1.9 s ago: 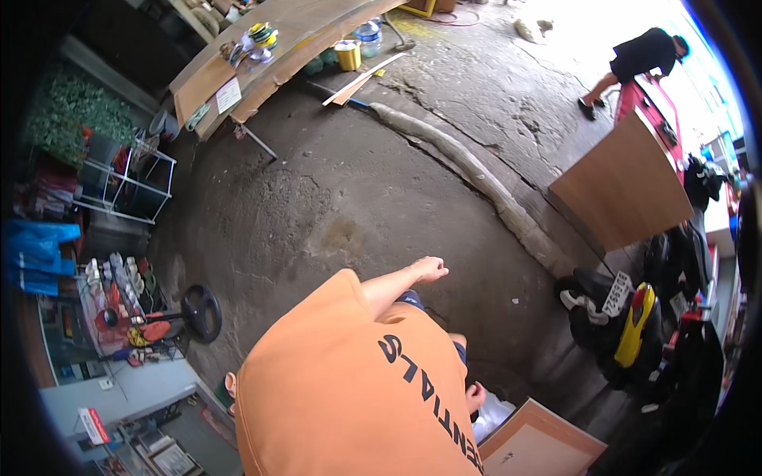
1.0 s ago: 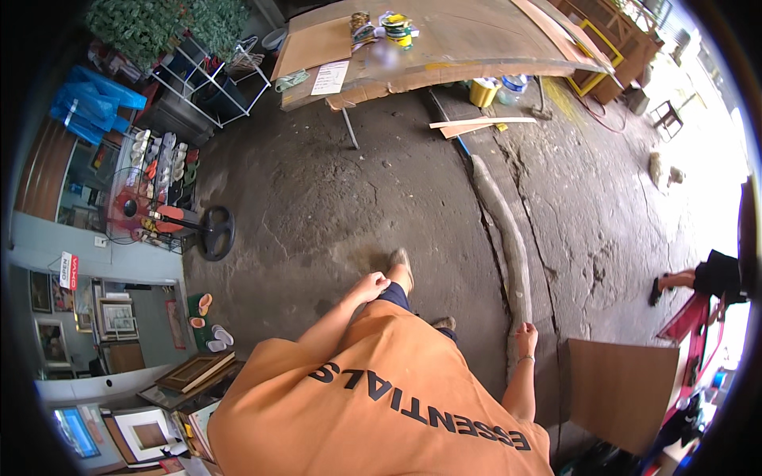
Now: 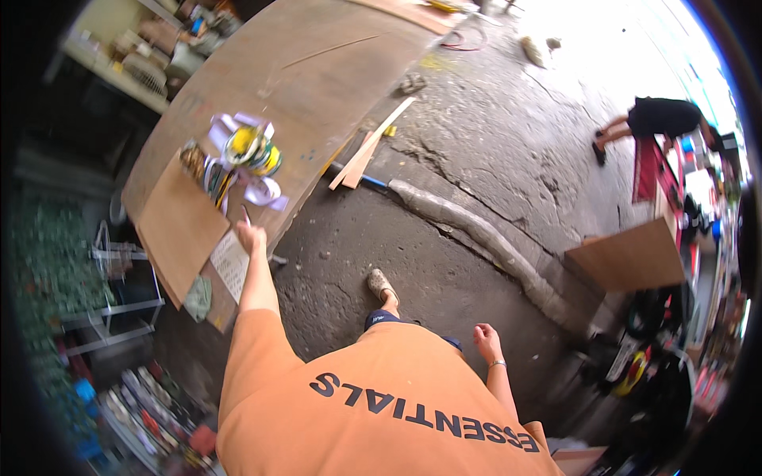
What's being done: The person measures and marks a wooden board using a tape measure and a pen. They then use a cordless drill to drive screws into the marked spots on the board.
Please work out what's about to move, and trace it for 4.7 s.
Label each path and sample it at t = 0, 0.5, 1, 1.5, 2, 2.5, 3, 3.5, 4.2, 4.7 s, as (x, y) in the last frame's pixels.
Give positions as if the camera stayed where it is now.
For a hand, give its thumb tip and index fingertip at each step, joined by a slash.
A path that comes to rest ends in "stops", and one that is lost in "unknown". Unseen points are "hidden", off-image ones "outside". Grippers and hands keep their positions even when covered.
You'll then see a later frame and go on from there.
white pen with blue cap: (246, 215) (439, 308) (501, 416) (503, 471) outside (560, 458) (609, 405) (661, 328) (685, 260) (570, 235)
left hand: (255, 229)/(244, 224) (428, 305)/(423, 303) (498, 405)/(490, 399) (503, 460)/(499, 453) (525, 469)/(522, 465) (554, 453)/(549, 450) (601, 399)/(599, 399) (585, 331)/(580, 322) (522, 355)/(520, 360) (447, 291)/(442, 279)
right hand: (477, 328)/(476, 327) (444, 379)/(442, 378) (483, 426)/(481, 417) (500, 468)/(498, 464) (527, 475)/outside (557, 452)/(548, 457) (607, 394)/(595, 390) (661, 326)/(655, 307) (681, 252)/(666, 245) (564, 235)/(566, 237)

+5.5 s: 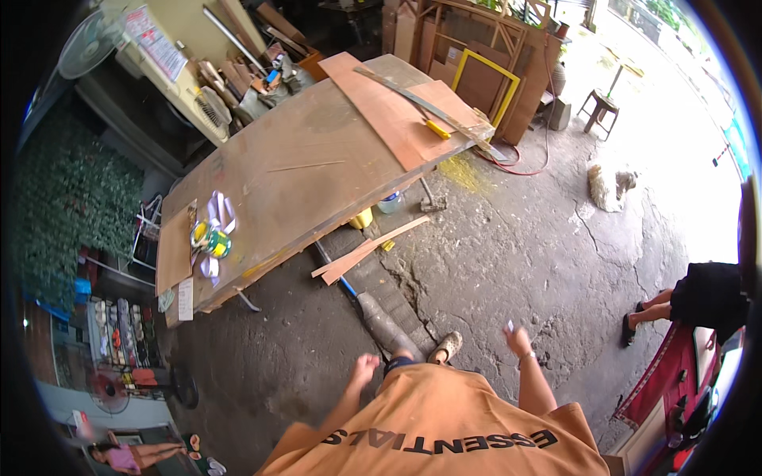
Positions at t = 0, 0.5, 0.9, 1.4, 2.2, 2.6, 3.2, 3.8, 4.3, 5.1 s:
white pen with blue cap: (510, 327) (562, 313) (587, 244) (600, 183) (588, 218) (589, 238) (590, 269) (595, 306) (586, 337) hidden
left hand: (376, 360)/(377, 362) (508, 263)/(508, 272) (565, 185)/(564, 196) (525, 130)/(529, 131) (569, 97)/(576, 106) (597, 134)/(598, 141) (621, 173)/(621, 175) (661, 234)/(656, 239) (685, 304)/(682, 305) (669, 382)/(677, 371)
right hand: (504, 330)/(509, 336) (556, 311)/(557, 321) (575, 319)/(575, 331) (595, 184)/(600, 189) (587, 213)/(582, 220) (539, 221)/(530, 223) (594, 264)/(585, 266) (602, 301)/(592, 301) (591, 337)/(582, 334) unknown

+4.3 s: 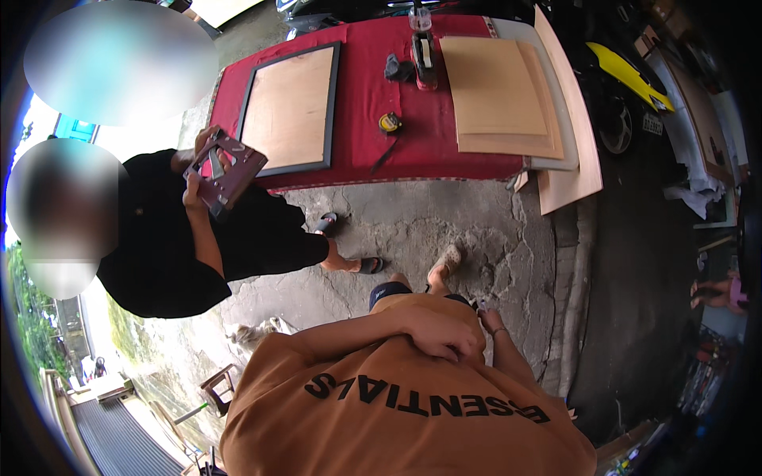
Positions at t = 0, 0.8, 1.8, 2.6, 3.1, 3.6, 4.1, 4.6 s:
white pen with blue cap: (482, 308) (549, 135) (534, 172) (590, 273) (622, 300) (664, 280) (701, 276) (711, 304)
yellow and black tape measure: (389, 123) (392, 126) (446, 247) (476, 268) (470, 294) (514, 305) (528, 301) (556, 274)
left hand: (453, 365)/(451, 361) (404, 132)/(377, 128) (445, 248)/(433, 248) (449, 261)/(474, 252) (482, 288)/(464, 285) (507, 303)/(503, 302) (534, 293)/(516, 295) (559, 265)/(541, 266)
right hand: (478, 306)/(482, 313) (526, 123)/(507, 89) (530, 177)/(507, 172) (577, 276)/(559, 261) (610, 302)/(597, 288) (660, 283)/(647, 277) (700, 276)/(684, 267) (716, 295)/(707, 289)

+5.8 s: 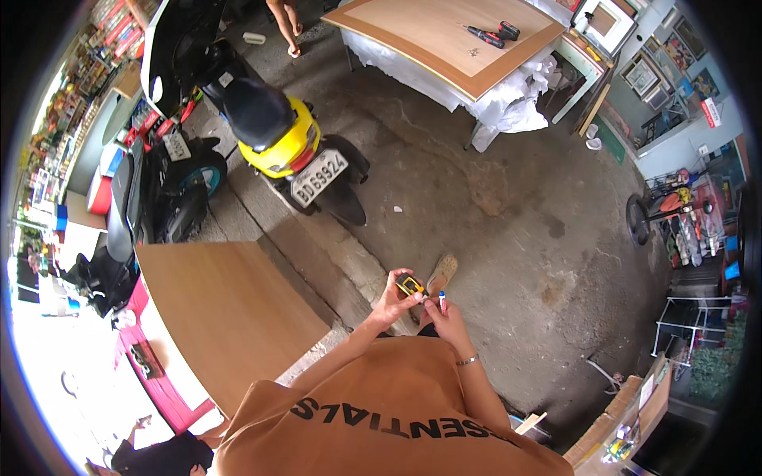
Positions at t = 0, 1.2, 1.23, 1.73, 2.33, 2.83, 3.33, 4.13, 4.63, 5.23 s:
white pen with blue cap: (443, 301) (474, 102) (477, 96) (430, 61) (413, 48) (428, 61) (431, 61) (437, 61) (437, 62) (413, 50)
yellow and black tape measure: (410, 286) (399, 119) (396, 125) (388, 150) (387, 154) (386, 154) (390, 153) (399, 139) (396, 146) (393, 153)
left hand: (419, 294)/(408, 273) (412, 117)/(395, 118) (409, 121)/(392, 123) (399, 143)/(385, 150) (396, 145)/(383, 154) (396, 145)/(384, 155) (399, 145)/(388, 154) (406, 131)/(397, 141) (402, 138)/(395, 148) (399, 146)/(392, 154)
right hand: (428, 301)/(424, 305) (464, 105)/(473, 101) (467, 104)/(475, 97) (428, 72)/(431, 58) (410, 59)/(417, 49) (425, 69)/(430, 61) (427, 70)/(432, 62) (434, 71)/(437, 62) (433, 71)/(437, 62) (408, 59)/(414, 50)

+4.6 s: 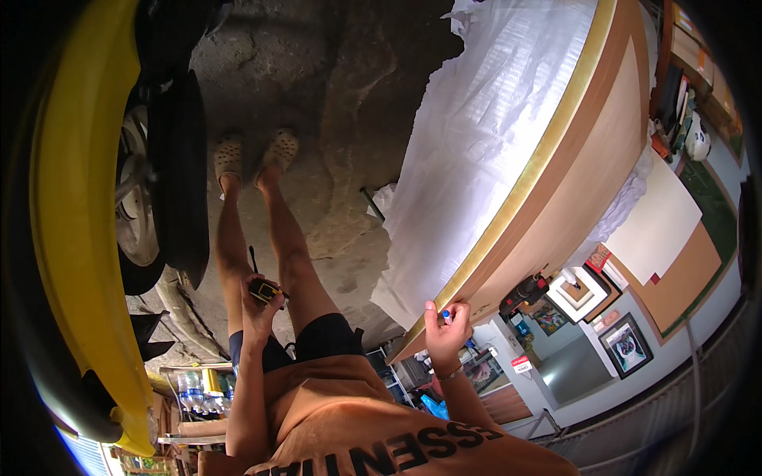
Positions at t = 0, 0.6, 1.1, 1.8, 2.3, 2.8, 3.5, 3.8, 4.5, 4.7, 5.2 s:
white pen with blue cap: (446, 317) (476, 269) (593, 46) (500, 156) (381, 315) (335, 370) (240, 366) (275, 356) (340, 343) (354, 335) (374, 329)
yellow and black tape measure: (263, 290) (251, 291) (254, 288) (237, 286) (201, 287) (220, 311) (265, 338) (303, 348) (391, 353) (444, 350) (471, 308)
left hand: (281, 297)/(262, 278) (267, 295)/(250, 278) (270, 291)/(253, 277) (252, 292)/(233, 270) (219, 295)/(200, 266) (235, 321)/(218, 294) (268, 347)/(262, 325) (300, 358)/(305, 340) (381, 358)/(400, 344) (436, 353)/(451, 339) (463, 310)/(479, 302)
right hand: (428, 304)/(447, 313) (452, 261)/(479, 268) (561, 45)/(590, 60) (486, 170)/(501, 169) (383, 320)/(390, 318) (334, 371)/(331, 373) (241, 365)/(235, 367) (275, 354)/(268, 355) (342, 343)/(334, 345) (357, 335)/(350, 335) (376, 327)/(370, 332)

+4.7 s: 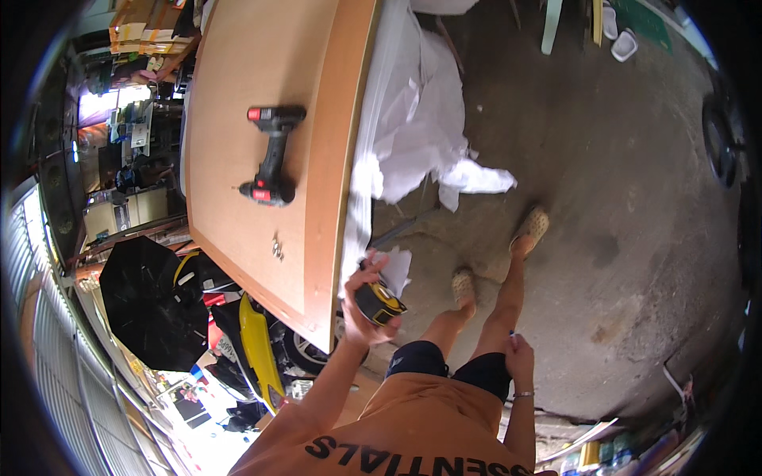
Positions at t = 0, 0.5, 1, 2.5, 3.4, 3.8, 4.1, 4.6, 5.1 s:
white pen with blue cap: (513, 338) (583, 297) (578, 275) (586, 273) (387, 313) (381, 331) (349, 348) (310, 395) (289, 358)
yellow and black tape measure: (379, 302) (404, 179) (406, 186) (445, 338) (467, 421) (472, 415) (403, 415) (305, 403) (278, 363)
left hand: (404, 312)/(375, 276) (419, 193)/(402, 154) (415, 203)/(408, 163) (461, 352)/(440, 322) (455, 418)/(471, 417) (462, 413)/(477, 413) (397, 413)/(403, 411) (309, 407)/(300, 395) (285, 365)/(271, 353)
right hand: (509, 337)/(512, 342) (575, 295)/(577, 309) (573, 274)/(577, 288) (578, 286)/(586, 294) (394, 322)/(406, 312) (388, 338)/(397, 330) (355, 356)/(368, 354) (313, 405)/(322, 405) (288, 369)/(295, 369)

